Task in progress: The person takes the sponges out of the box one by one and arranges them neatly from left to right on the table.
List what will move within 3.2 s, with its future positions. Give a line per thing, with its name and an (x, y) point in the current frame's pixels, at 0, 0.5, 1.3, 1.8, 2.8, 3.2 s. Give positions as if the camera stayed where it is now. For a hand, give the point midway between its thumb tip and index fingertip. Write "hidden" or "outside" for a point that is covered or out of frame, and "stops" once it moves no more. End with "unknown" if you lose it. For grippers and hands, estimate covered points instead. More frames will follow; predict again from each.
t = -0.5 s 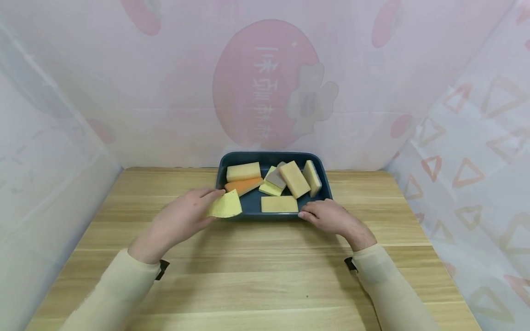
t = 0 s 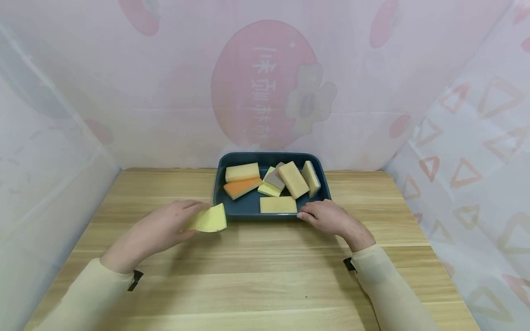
wavy bright yellow sponge: (207, 219) (196, 232) (185, 243) stops
left hand: (197, 219) (189, 231) (177, 242) (177, 240) (203, 205) (214, 196)

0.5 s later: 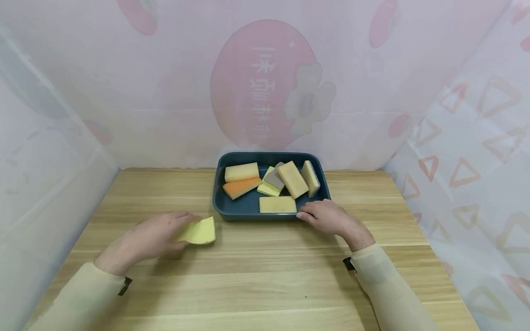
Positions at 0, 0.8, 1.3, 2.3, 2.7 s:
wavy bright yellow sponge: (195, 232) (184, 243) stops
left hand: (188, 231) (177, 242) (176, 240) (203, 205) (214, 196)

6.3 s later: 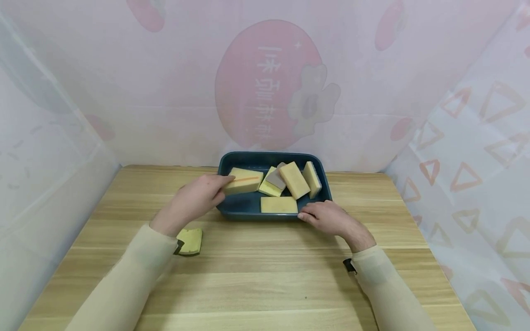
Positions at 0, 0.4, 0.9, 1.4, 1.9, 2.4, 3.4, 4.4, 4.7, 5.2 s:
orange-topped sponge: hidden (237, 191) (232, 203) (232, 218) (231, 227) (228, 230) (228, 240) stops

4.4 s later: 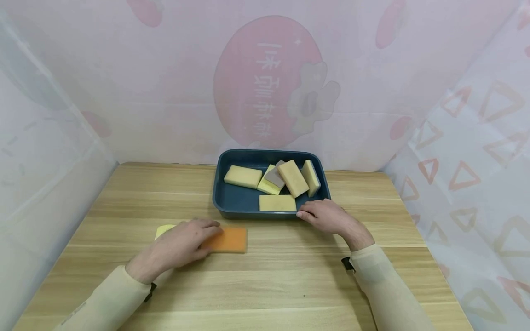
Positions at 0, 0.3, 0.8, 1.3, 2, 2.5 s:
left hand: (211, 240) (212, 234) (225, 220) (231, 213) stops
right hand: (291, 216) (291, 216) (290, 216) (291, 216) (290, 204) (290, 180)

